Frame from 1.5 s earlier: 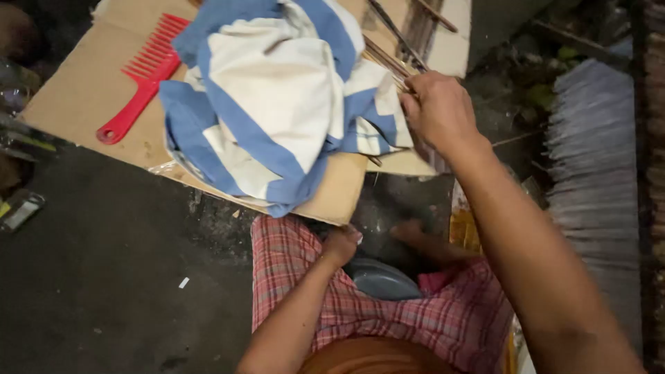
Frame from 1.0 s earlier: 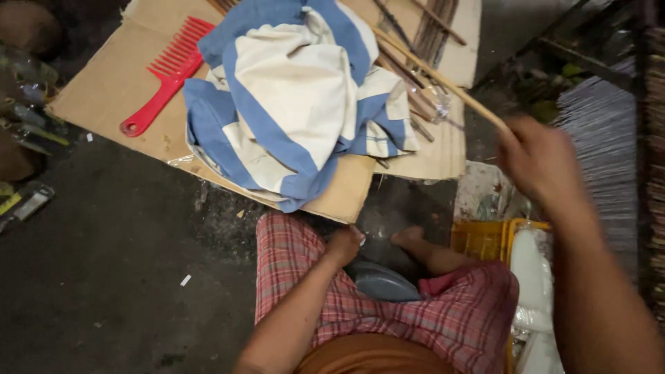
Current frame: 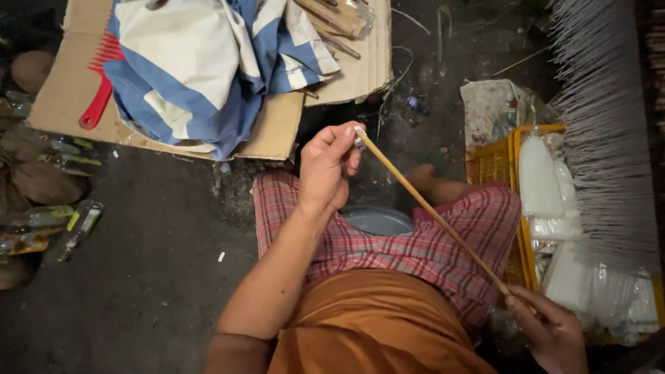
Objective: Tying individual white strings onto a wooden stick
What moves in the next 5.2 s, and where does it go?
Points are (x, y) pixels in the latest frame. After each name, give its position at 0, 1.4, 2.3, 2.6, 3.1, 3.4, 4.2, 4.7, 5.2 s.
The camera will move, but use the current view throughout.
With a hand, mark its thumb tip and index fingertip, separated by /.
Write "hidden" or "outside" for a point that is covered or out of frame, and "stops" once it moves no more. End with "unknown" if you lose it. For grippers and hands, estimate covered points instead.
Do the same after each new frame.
long light wooden stick: (434, 215) outside outside outside outside (435, 130) (418, 128) stops
brown stick with thick bundle of white strings: hidden outside outside outside (582, 160) (392, 232) (399, 220) stops
small bunch of white strings: (359, 135) outside outside outside outside (471, 226) (461, 215) stops
left hand: (353, 128)/(359, 129) (457, 253)/(463, 258) (449, 267)/(445, 264) (444, 262)/(437, 261) (439, 192)/(437, 161) (352, 157)/(355, 157) (368, 185)/(364, 157) (360, 176)/(354, 149) (328, 155)/(313, 125)
right hand: (511, 301)/(508, 289) outside outside outside outside (490, 262)/(503, 283) (476, 252)/(473, 253) (475, 249)/(468, 238) (480, 252)/(473, 233)

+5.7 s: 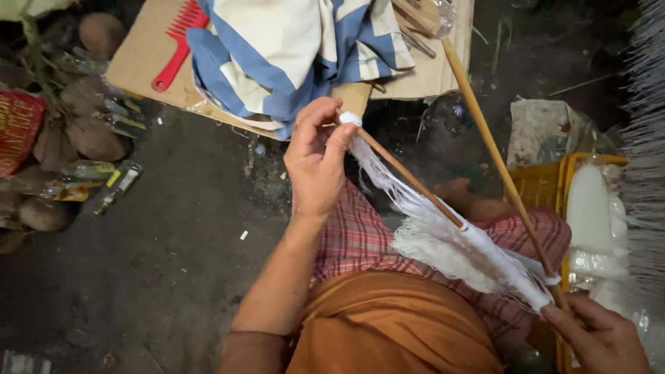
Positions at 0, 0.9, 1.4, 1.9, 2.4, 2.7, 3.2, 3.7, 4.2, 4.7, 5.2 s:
long light wooden stick: (501, 168) (442, 220) (455, 219) (443, 171) (431, 102) (423, 60) outside outside (590, 215) (497, 170) (443, 168)
brown stick with thick bundle of white strings: (468, 255) (450, 259) (449, 257) (450, 248) (488, 216) (471, 132) outside outside stops
small bunch of white strings: (538, 270) (504, 280) (509, 282) hidden hidden hidden outside (508, 106) (618, 240) (503, 199) (465, 177)
left hand: (348, 125)/(335, 105) (350, 114)/(354, 124) (383, 147)/(386, 126) (459, 194)/(460, 194) (463, 230)/(467, 224) (437, 216)/(431, 223) (431, 200)/(426, 203) (497, 156)/(515, 134) (400, 186)/(391, 187) (511, 185)/(466, 184) (476, 174)/(422, 179)
right hand: (548, 311)/(547, 297) (526, 322)/(511, 322) (528, 321)/(518, 331) (519, 283)/(532, 305) (598, 227)/(591, 242) unknown

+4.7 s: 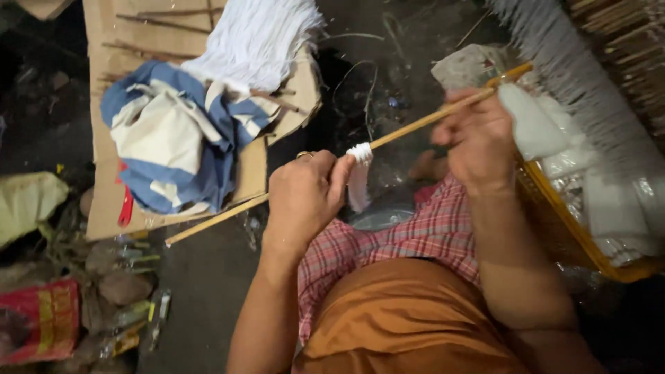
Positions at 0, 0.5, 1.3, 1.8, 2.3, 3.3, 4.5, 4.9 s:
long light wooden stick: (351, 155) (307, 177) (318, 177) (311, 180) (317, 178) (297, 192) (271, 169) (280, 155)
small bunch of white strings: (359, 175) (338, 171) (335, 176) (337, 183) (327, 178) (331, 183) (329, 181) (331, 171)
left hand: (351, 163)/(331, 178) (323, 170)/(305, 191) (330, 170)/(314, 192) (326, 171)/(311, 194) (336, 169)/(312, 191) (327, 174)/(305, 193) (295, 152)/(277, 178) (301, 139)/(283, 169)
right hand: (457, 102)/(446, 104) (351, 166)/(349, 160) (351, 166)/(353, 167) (356, 161)/(357, 162) (347, 175)/(347, 170) (377, 143)/(376, 150) (399, 158)/(399, 167) (402, 153)/(403, 164)

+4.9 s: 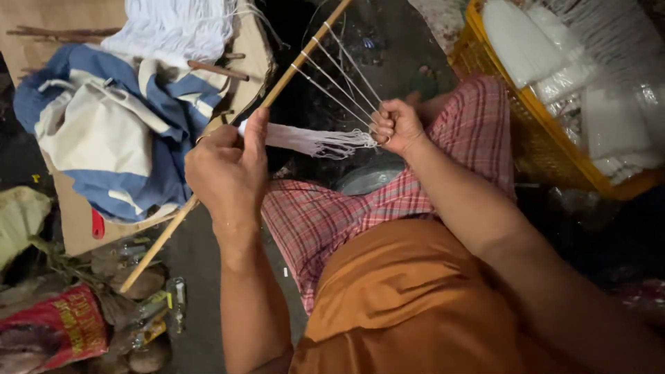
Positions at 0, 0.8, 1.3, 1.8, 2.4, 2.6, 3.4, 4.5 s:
long light wooden stick: (239, 137) (246, 131) (246, 148) (240, 157) (255, 161) (257, 165) (257, 169) (204, 169)
small bunch of white strings: (306, 140) (303, 133) (291, 144) (308, 146) (316, 145) (319, 152) (320, 156) (285, 151)
left hand: (259, 114)/(247, 152) (263, 108)/(253, 146) (267, 120)/(254, 158) (267, 128)/(252, 162) (284, 133)/(271, 162) (290, 134)/(276, 164) (282, 139)/(270, 170) (217, 138)/(223, 146)
right hand: (384, 104)/(386, 116) (380, 95)/(380, 107) (342, 97)/(342, 89) (340, 128)/(348, 128) (357, 133)/(361, 126) (354, 145)/(362, 121) (360, 149)/(361, 119) (355, 129)/(347, 118)

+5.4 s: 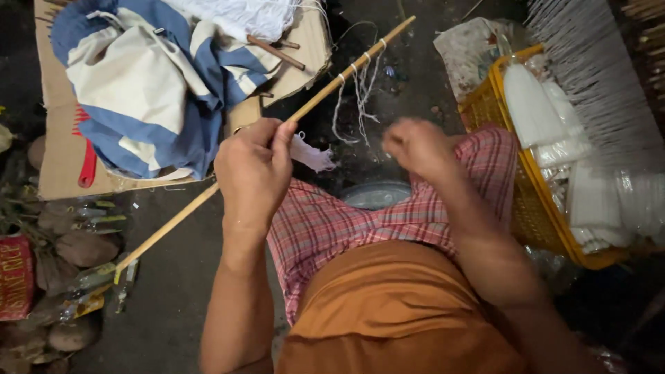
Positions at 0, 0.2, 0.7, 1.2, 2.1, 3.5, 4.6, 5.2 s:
long light wooden stick: (267, 142) (271, 147) (278, 138) (299, 144) (333, 129) (344, 135) stops
small bunch of white strings: (310, 154) (321, 156) (324, 155) (337, 157) (333, 159) (340, 157) (337, 163) (345, 165)
left hand: (287, 123)/(289, 132) (297, 127)/(294, 137) (302, 121)/(300, 127) (326, 125)/(322, 132) (318, 135)/(308, 162) (332, 144)/(319, 165) (327, 153)/(321, 136) (331, 149)/(325, 145)
right hand: (390, 147)/(389, 145) (382, 98)/(384, 95) (369, 141)/(377, 147) (342, 134)/(340, 135) (346, 136)/(343, 131) (353, 140)/(350, 133) (389, 131)/(382, 137) (399, 129)/(392, 135)

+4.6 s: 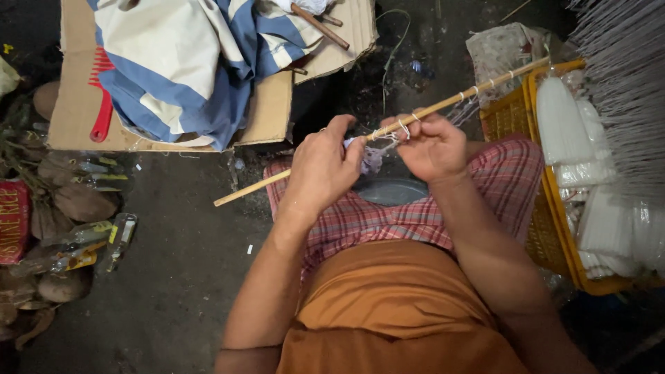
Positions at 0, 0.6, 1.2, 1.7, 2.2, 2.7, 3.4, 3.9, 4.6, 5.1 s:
long light wooden stick: (382, 131) (380, 130) (374, 132) (365, 128) (341, 91) (357, 94) (376, 121) (426, 90) (429, 91) (421, 93)
small bunch of white strings: (367, 154) (374, 157) (372, 161) (376, 151) (343, 135) (351, 144) (358, 143) (362, 143) (359, 151) (349, 148)
left hand: (361, 141)/(354, 123) (366, 138)/(358, 133) (362, 137)/(356, 137) (356, 133)/(355, 128) (336, 93)/(339, 91) (343, 102)/(342, 105) (364, 128)/(362, 127) (352, 132)/(322, 148) (347, 135)/(332, 153) (354, 133)/(324, 153)
right hand: (425, 127)/(417, 133) (434, 127)/(426, 133) (434, 125)/(425, 128) (442, 119)/(434, 123) (418, 135)/(414, 141) (416, 137)/(416, 135) (401, 110)/(390, 118) (422, 84)/(413, 92) (370, 134)/(369, 130) (374, 133)/(371, 128)

